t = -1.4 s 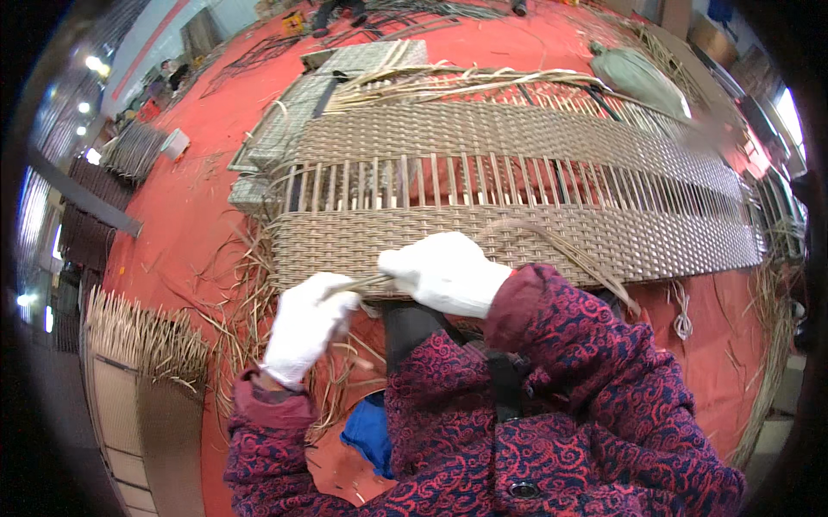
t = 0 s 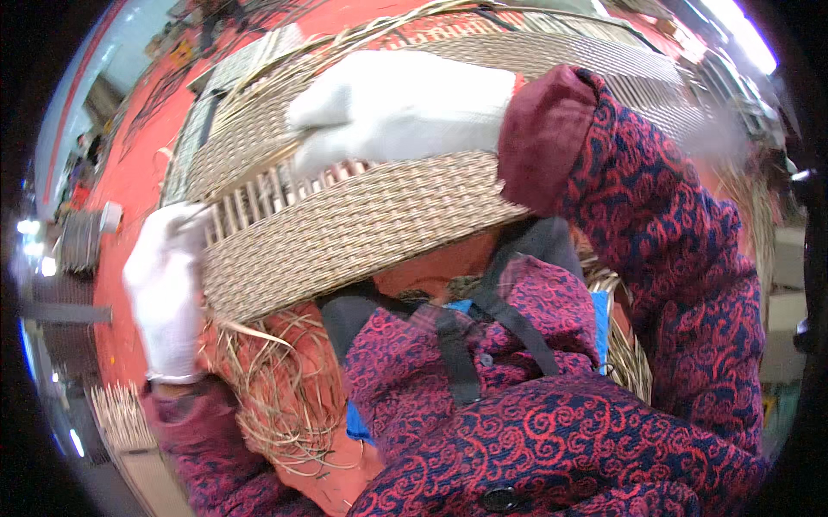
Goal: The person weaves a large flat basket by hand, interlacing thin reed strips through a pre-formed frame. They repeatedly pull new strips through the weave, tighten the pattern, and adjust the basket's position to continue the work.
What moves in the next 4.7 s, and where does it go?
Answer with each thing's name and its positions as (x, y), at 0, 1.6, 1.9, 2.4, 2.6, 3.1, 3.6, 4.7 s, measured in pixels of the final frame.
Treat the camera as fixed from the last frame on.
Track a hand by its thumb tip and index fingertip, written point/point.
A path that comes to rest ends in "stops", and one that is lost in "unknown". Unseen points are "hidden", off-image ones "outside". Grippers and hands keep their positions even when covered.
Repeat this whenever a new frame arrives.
bunch of long thin tan reed strips: (246, 174) (113, 354) (103, 398) (140, 465) (174, 276) (143, 338) (159, 385) (350, 362)
left hand: (178, 236)/(186, 213) (139, 420)/(142, 411) (109, 458)/(111, 452) unknown
right hand: (320, 167)/(335, 151) (614, 93)/(606, 97) (606, 86)/(595, 87) (512, 92)/(510, 101) (336, 145)/(331, 144) (365, 141)/(365, 147) (494, 108)/(483, 102) (338, 314)/(334, 307)

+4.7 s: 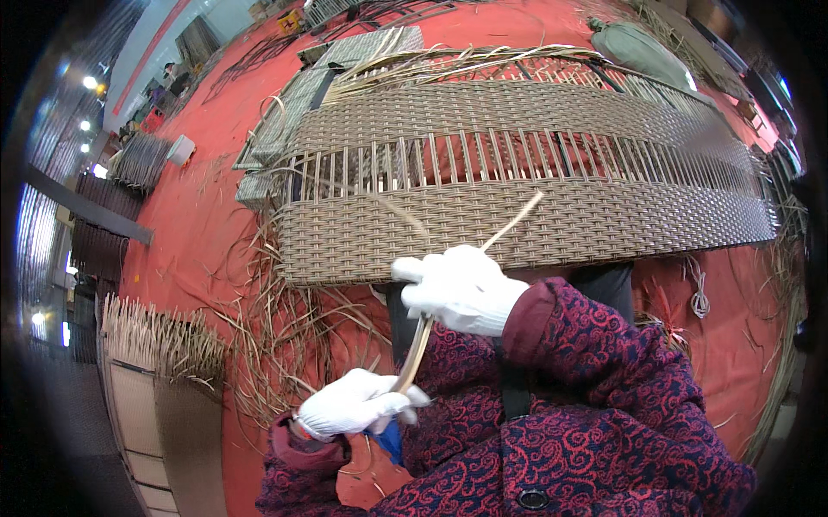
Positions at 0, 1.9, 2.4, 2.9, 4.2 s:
bunch of long thin tan reed strips: (417, 352) (201, 339) (176, 269) hidden (444, 290)
left hand: (401, 398)/(412, 402) (137, 368)/(135, 360) (81, 335)/(82, 336) unknown

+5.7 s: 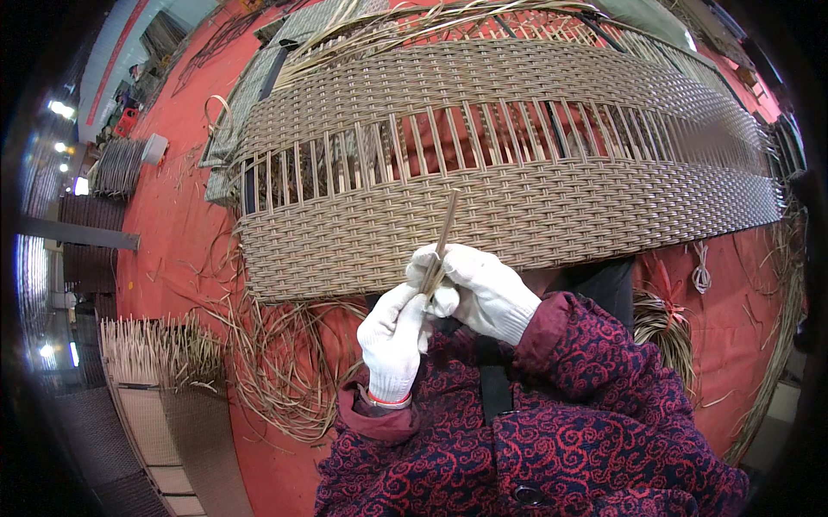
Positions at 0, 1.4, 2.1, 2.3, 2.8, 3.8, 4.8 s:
bunch of long thin tan reed strips: (435, 271) (462, 334) (447, 300) (396, 291) (233, 226) (262, 211) (282, 186)
left hand: (416, 300)/(419, 282) (454, 331)/(467, 314) (453, 313)/(450, 296) (394, 305)/(390, 295) (231, 240)/(230, 227) (262, 212)/(269, 199) (274, 195)/(283, 181)
right hand: (443, 250)/(416, 257) (464, 319)/(420, 288) (453, 291)/(433, 278) (417, 285)/(392, 263) (355, 225)/(349, 192) (255, 208)/(257, 190) (275, 180)/(279, 187)

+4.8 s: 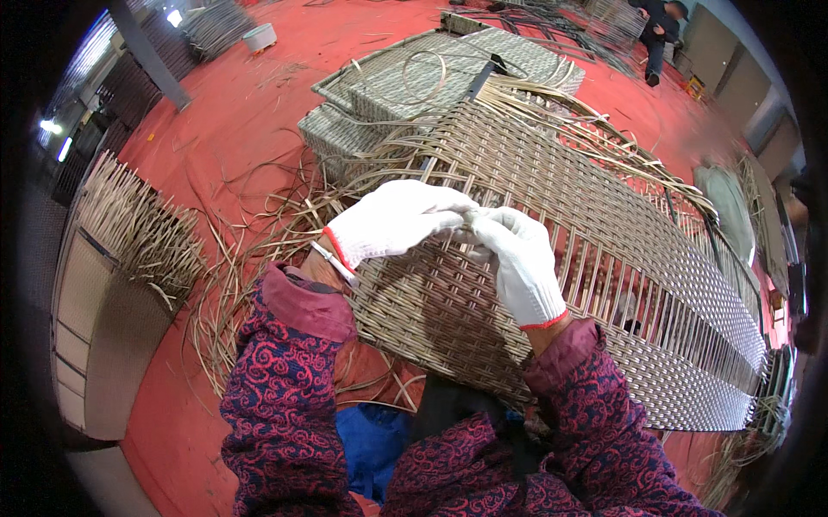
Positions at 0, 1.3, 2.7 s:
bunch of long thin tan reed strips: (468, 222) (474, 228) (508, 250)
left hand: (453, 223)/(461, 211) (461, 236)/(456, 233) (494, 239)/(494, 227)
right hand: (476, 216)/(463, 219) (495, 246)/(481, 241) (527, 260)/(520, 268)

